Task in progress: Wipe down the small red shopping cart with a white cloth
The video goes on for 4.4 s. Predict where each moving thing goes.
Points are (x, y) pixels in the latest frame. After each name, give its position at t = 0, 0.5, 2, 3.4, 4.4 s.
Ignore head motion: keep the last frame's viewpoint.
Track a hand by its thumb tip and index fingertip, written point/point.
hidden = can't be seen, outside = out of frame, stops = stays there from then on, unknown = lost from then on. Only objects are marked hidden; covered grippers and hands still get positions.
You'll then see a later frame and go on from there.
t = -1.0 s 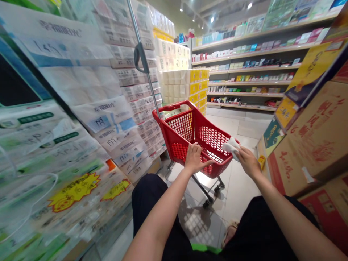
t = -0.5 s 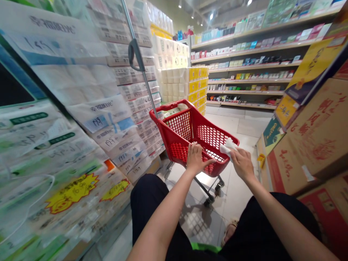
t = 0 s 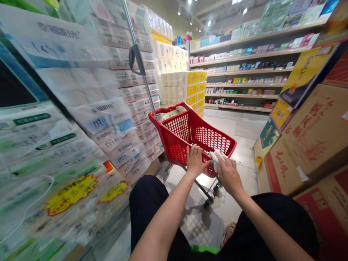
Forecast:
white cloth: (216, 158) (213, 154) (214, 162) (201, 149) (174, 136)
left hand: (212, 159)/(204, 151) (210, 156)/(207, 145) (213, 164)/(216, 158) (196, 149)/(201, 145) (171, 138)/(177, 132)
right hand: (219, 165)/(216, 153) (214, 158)/(215, 153) (219, 169)/(224, 153) (217, 157)/(220, 159) (219, 157)/(223, 159)

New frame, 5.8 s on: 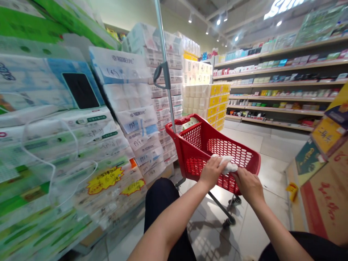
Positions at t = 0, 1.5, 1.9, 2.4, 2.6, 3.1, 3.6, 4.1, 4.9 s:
white cloth: (226, 165) (195, 146) (210, 156) (191, 143) (201, 149) (197, 147) (217, 155) (208, 156) (222, 165)
left hand: (219, 168)/(226, 161) (194, 147)/(200, 143) (208, 154)/(211, 151) (188, 143)/(193, 138) (200, 152)/(205, 146) (193, 146)/(200, 142) (212, 158)/(216, 148) (196, 158)/(199, 146) (193, 154)/(198, 147)
right hand: (234, 174)/(238, 177) (225, 166)/(231, 168) (216, 162)/(220, 161) (215, 162)/(218, 163) (214, 162)/(217, 162) (217, 163)/(221, 163) (215, 162)/(218, 147) (208, 158)/(212, 153) (221, 166)/(223, 165)

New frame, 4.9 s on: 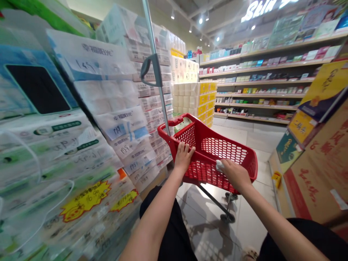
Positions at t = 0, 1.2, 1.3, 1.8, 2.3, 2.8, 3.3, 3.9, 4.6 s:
white cloth: (220, 165) (210, 162) (217, 166) (212, 164) (229, 174) (209, 164) (228, 174) (214, 168) (231, 184)
left hand: (190, 156)/(194, 149) (199, 164)/(205, 154) (198, 164)/(204, 155) (202, 166)/(203, 154) (199, 166)/(201, 155) (198, 166)/(200, 155) (206, 171)/(207, 158) (213, 177)/(213, 164) (212, 178)/(212, 167)
right hand: (220, 166)/(221, 165) (215, 164)/(214, 162) (221, 169)/(220, 166) (214, 166)/(215, 164) (230, 177)/(230, 173) (216, 168)/(211, 161) (233, 177)/(231, 174) (218, 171)/(217, 168) (233, 187)/(231, 180)

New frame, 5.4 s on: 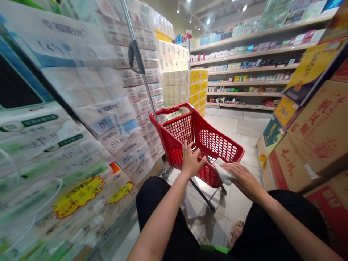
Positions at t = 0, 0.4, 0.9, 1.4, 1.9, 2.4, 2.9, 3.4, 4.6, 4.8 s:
small red shopping cart: (195, 144) (194, 144) (195, 144) (198, 146) (203, 148) (205, 142) (205, 139) stops
white cloth: (223, 172) (217, 172) (233, 162) (221, 180) (227, 179) (223, 165) (221, 161) (205, 164) (227, 159) (215, 161)
left hand: (204, 158)/(201, 156) (212, 163)/(212, 163) (218, 168)/(214, 168) (212, 171)/(209, 171) (209, 169)/(208, 170) (201, 157)/(204, 157) (204, 167)/(206, 155) (202, 167)/(207, 155) (208, 168)/(204, 166) (207, 167)/(203, 165)
right hand: (227, 177)/(221, 169) (218, 176)/(216, 169) (238, 166)/(232, 159) (219, 183)/(219, 177) (230, 182)/(226, 175) (224, 167)/(223, 162) (224, 165)/(221, 159) (204, 166)/(202, 161) (229, 163)/(226, 158) (216, 165)/(214, 160)

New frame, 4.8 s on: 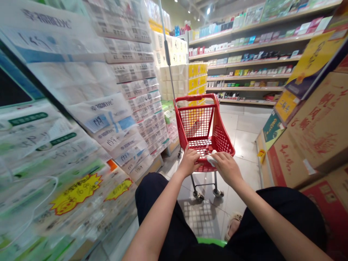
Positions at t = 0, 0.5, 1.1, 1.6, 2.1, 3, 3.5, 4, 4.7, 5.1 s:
white cloth: (212, 158) (223, 157) (205, 162) (218, 161) (202, 164) (197, 156) (210, 140) (200, 145) (183, 150) (202, 139)
left hand: (203, 164)/(200, 162) (202, 165)/(199, 163) (201, 166)/(198, 164) (199, 162)/(194, 163) (197, 161)/(197, 156) (199, 163)/(194, 160) (196, 163)/(194, 157) (184, 161)/(183, 156) (181, 157)/(178, 148) (180, 156)/(185, 147)
right hand: (213, 162)/(211, 157) (227, 160)/(223, 155) (208, 164)/(205, 160) (220, 164)/(220, 160) (207, 167)/(201, 162) (197, 164)/(194, 159) (214, 145)/(211, 140) (203, 148)/(199, 143) (189, 155)/(183, 150) (203, 148)/(199, 139)

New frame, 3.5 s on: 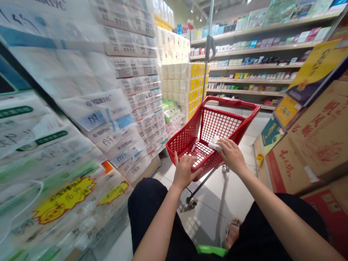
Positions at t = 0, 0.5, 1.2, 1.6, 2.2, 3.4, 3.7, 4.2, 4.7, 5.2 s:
white cloth: (215, 144) (204, 149) (186, 153) (207, 142) (217, 139) (215, 147) (213, 148) (215, 144) (227, 134) (213, 143)
left hand: (199, 168)/(197, 161) (187, 165)/(185, 159) (183, 160)/(181, 150) (183, 159)/(188, 150) (183, 160)/(186, 157) (207, 154)/(209, 143) (214, 155)/(213, 140) (211, 154)/(212, 139) (205, 149)/(206, 140) (204, 145)/(204, 142)
right hand: (219, 149)/(216, 144) (207, 152)/(203, 146) (193, 158)/(187, 152) (207, 151)/(204, 142) (221, 145)/(216, 138) (211, 155)/(211, 152) (204, 156)/(211, 147) (213, 147)/(216, 141) (226, 135)/(230, 131) (214, 146)/(215, 142)

